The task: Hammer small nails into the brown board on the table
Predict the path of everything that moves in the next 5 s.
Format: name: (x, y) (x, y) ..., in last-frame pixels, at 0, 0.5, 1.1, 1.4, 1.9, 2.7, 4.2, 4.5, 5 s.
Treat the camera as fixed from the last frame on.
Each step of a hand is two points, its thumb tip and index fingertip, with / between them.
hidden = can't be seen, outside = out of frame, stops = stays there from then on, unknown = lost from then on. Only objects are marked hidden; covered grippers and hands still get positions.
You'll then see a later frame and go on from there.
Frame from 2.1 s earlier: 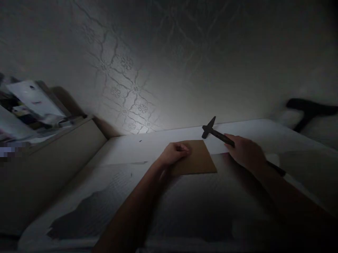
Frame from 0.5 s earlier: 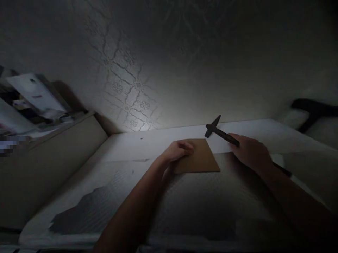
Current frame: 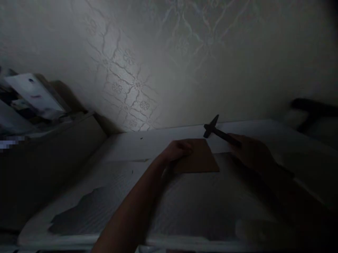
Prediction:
dark cross-peen hammer: (227, 137) (221, 142) (221, 143) (221, 143) (217, 143) (214, 148) (213, 148) (214, 147) (214, 146)
left hand: (192, 154)/(193, 151) (192, 153)/(189, 150) (189, 153)/(189, 153) (189, 153)/(189, 155) (189, 155)/(189, 150) (190, 156)/(189, 146) (186, 161)/(189, 147) (181, 157)/(185, 147) (179, 155)/(185, 147)
right hand: (231, 144)/(227, 135) (229, 148)/(220, 139) (229, 148)/(219, 140) (229, 148)/(219, 139) (227, 150)/(216, 140) (223, 152)/(211, 144) stops

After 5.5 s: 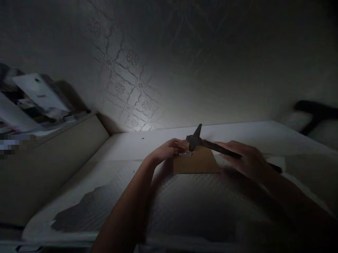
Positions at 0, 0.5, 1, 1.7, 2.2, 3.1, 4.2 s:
dark cross-peen hammer: (216, 148) (223, 141) (214, 151) (215, 150) (214, 150) (215, 146) (220, 143)
small metal nail: (143, 138) (143, 138) hidden hidden hidden hidden (193, 149)
left hand: (179, 155)/(186, 147) (170, 141)/(173, 138) (151, 141)/(145, 136) (149, 141)/(149, 142) (144, 143)/(146, 142) (144, 145)/(147, 145) (193, 151)/(196, 152)
right hand: (224, 154)/(213, 144) (230, 148)/(222, 137) (222, 156)/(213, 147) (222, 155)/(213, 146) (222, 155)/(213, 146) (225, 153)/(216, 145) (229, 149)/(221, 140)

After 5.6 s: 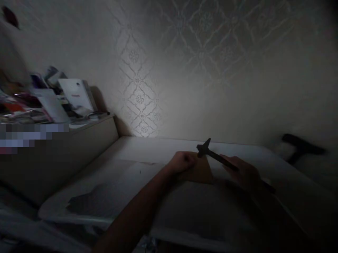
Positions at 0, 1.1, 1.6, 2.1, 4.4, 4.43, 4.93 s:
dark cross-peen hammer: (220, 159) (219, 160) (220, 160) (216, 162) stops
left hand: (192, 164)/(193, 165) (194, 165)/(191, 169) (192, 166)/(193, 168) (192, 167)/(193, 159) (185, 180)/(183, 155) stops
right hand: (226, 165)/(220, 156) (226, 166)/(219, 157) (226, 166)/(219, 157) (224, 168)/(215, 160) stops

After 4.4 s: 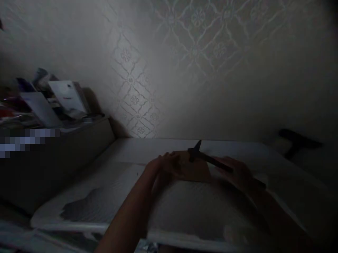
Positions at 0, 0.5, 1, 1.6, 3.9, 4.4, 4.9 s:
right hand: (219, 167)/(212, 158) (219, 167)/(212, 158) (223, 163)/(217, 154) (221, 166)/(213, 158) (217, 167)/(209, 159) stops

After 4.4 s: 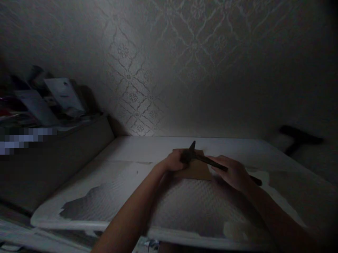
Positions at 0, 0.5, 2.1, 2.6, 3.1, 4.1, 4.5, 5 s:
left hand: (186, 166)/(189, 162) (184, 167)/(190, 158) (183, 164)/(185, 153) (184, 164)/(185, 153) (185, 165)/(185, 154) stops

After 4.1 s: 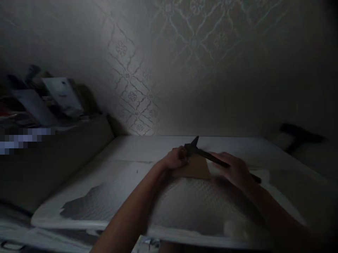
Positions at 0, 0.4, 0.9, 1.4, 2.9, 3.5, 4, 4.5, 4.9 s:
left hand: (186, 164)/(188, 155) (186, 164)/(188, 154) (186, 164)/(188, 155) (185, 165)/(188, 156) (180, 146)/(186, 155) stops

